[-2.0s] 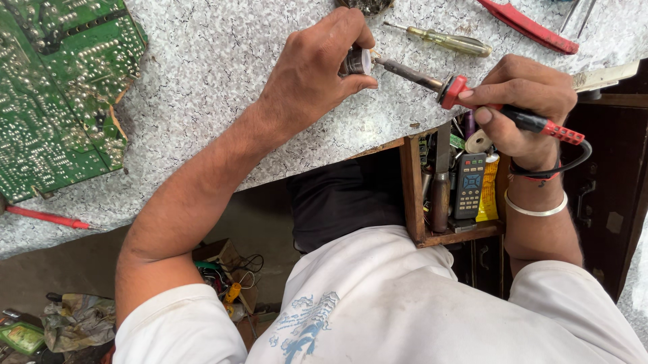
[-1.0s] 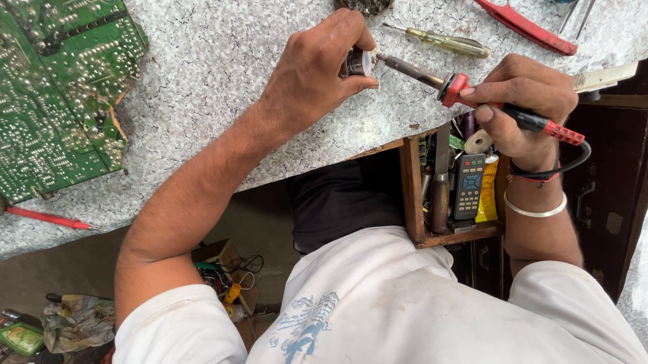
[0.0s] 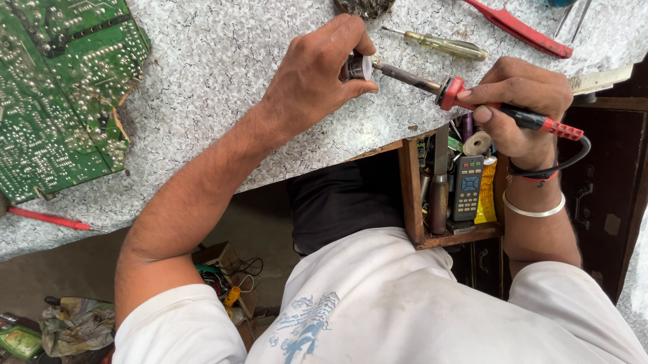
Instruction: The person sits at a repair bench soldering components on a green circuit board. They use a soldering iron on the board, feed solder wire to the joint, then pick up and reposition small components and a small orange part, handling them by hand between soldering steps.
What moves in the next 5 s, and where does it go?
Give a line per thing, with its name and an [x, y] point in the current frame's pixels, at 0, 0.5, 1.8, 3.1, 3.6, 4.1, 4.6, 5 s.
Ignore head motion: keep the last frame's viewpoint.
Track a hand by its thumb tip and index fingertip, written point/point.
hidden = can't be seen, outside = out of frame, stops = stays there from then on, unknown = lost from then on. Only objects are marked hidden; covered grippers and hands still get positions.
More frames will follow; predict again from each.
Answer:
right hand: [475, 108]/[468, 91] [479, 107]/[470, 90] [484, 108]/[476, 87] [471, 117]/[462, 103] [472, 116]/[464, 102] [470, 118]/[457, 109] [482, 111]/[475, 96] [475, 118]/[464, 100]

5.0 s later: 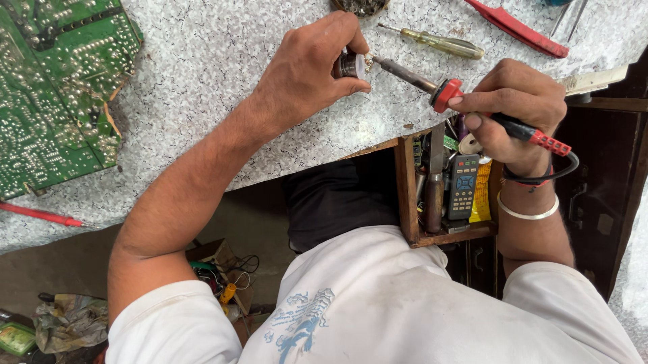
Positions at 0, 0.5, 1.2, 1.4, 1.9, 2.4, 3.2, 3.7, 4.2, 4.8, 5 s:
red and black soldering iron: [470, 106] [466, 109] [464, 108] [464, 110] [472, 106] outside outside stops
small solder wire spool: [351, 66] [353, 66] [356, 66] [356, 66] [347, 58] [296, 7] outside stops
left hand: [371, 90]/[355, 53] [374, 87]/[359, 52] [376, 87]/[361, 55] [374, 86]/[359, 52] [367, 78]/[351, 44] [314, 26]/outside [361, 68]/[372, 43] [364, 55]/[381, 30] [369, 47]/[391, 27] [356, 39]/[375, 20] [356, 37]/[374, 18]
right hand: [470, 117]/[460, 98] [467, 119]/[459, 103] [463, 118]/[456, 103] [462, 119]/[456, 105] [471, 114]/[465, 98] outside outside [408, 84]/[419, 48] [403, 84]/[429, 57] [388, 85]/[409, 38] [384, 85]/[405, 36]

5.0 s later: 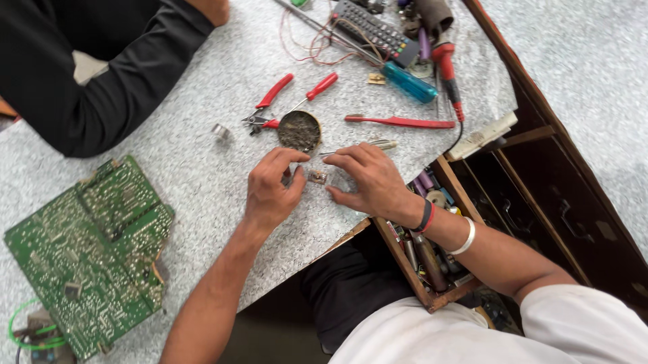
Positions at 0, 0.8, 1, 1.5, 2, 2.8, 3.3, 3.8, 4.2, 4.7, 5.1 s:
left hand: [300, 169]/[305, 156] [300, 172]/[301, 163] [300, 173]/[301, 163] [302, 176]/[301, 162] [306, 179]/[304, 165] [309, 187]/[309, 175] [312, 188]/[308, 178] [313, 185]/[306, 176] [318, 186]/[308, 179] [320, 187]/[311, 180] [319, 187]/[312, 166]
right hand: [329, 190]/[326, 160] [325, 193]/[320, 162] [326, 194]/[320, 164] [326, 191]/[320, 162] [326, 192]/[320, 164] [327, 191]/[321, 163] [333, 187]/[321, 160] [344, 176]/[321, 155] [335, 180]/[320, 157] [331, 186]/[316, 158] [329, 187]/[317, 160]

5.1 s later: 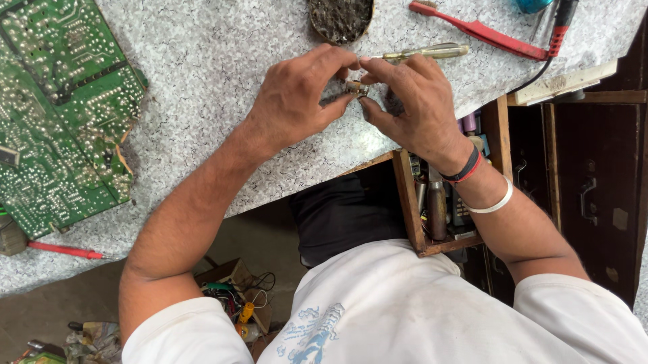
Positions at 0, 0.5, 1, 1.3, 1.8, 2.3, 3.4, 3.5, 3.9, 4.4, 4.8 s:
tiny brown circuit board: [356, 89] [362, 90] [365, 86] [367, 89] [363, 89] [362, 87] [360, 89] [359, 88] [353, 88] [351, 94] [377, 94]
small black component: outside outside outside outside outside outside outside outside [281, 1] [286, 17] [367, 82]
left hand: [350, 98]/[353, 65] [353, 99]/[360, 72] [354, 97]/[357, 84] [355, 99]/[355, 87] [354, 98]/[354, 86] [354, 97]/[354, 84] [349, 89]/[357, 58] [346, 88]/[356, 57] [294, 27]/outside [298, 25]/[289, 11] [363, 88]/[363, 70]
right hand: [365, 101]/[366, 59] [372, 97]/[369, 55] [369, 99]/[371, 58] [370, 100]/[367, 61] [369, 102]/[366, 65] [367, 100]/[367, 73] [365, 107]/[375, 90] [364, 107]/[374, 91] [361, 104]/[363, 82] [364, 109]/[364, 81] [378, 106]/[384, 74]

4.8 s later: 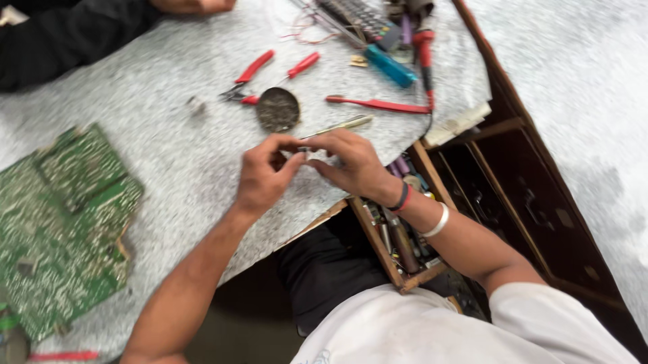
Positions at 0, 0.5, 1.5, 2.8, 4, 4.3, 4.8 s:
small black component: [301, 150] [311, 151] stops
left hand: [302, 155]/[299, 144] [305, 155]/[304, 147] [305, 166]/[299, 150] [300, 160]/[299, 135] [311, 164]/[304, 137] stops
right hand: [313, 164]/[307, 141] [316, 162]/[315, 142] [314, 156]/[310, 136] [316, 157]/[310, 139] [323, 147]/[317, 137] stops

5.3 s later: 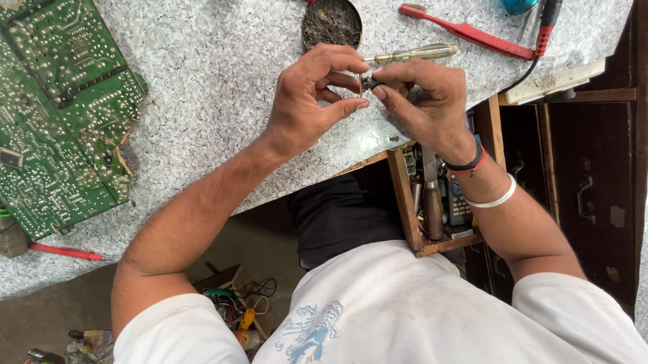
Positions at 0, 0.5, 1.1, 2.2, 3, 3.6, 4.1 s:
left hand: [366, 104]/[364, 70] [364, 102]/[364, 68] [366, 105]/[359, 74] [367, 104]/[361, 71] [363, 95]/[362, 52] [360, 94]/[364, 61] [365, 97]/[365, 62]
right hand: [376, 90]/[379, 75] [374, 93]/[376, 78] [371, 97]/[375, 83] [374, 83]/[372, 75] [374, 78]/[377, 77] [374, 84]/[377, 79] [378, 76]/[378, 77]

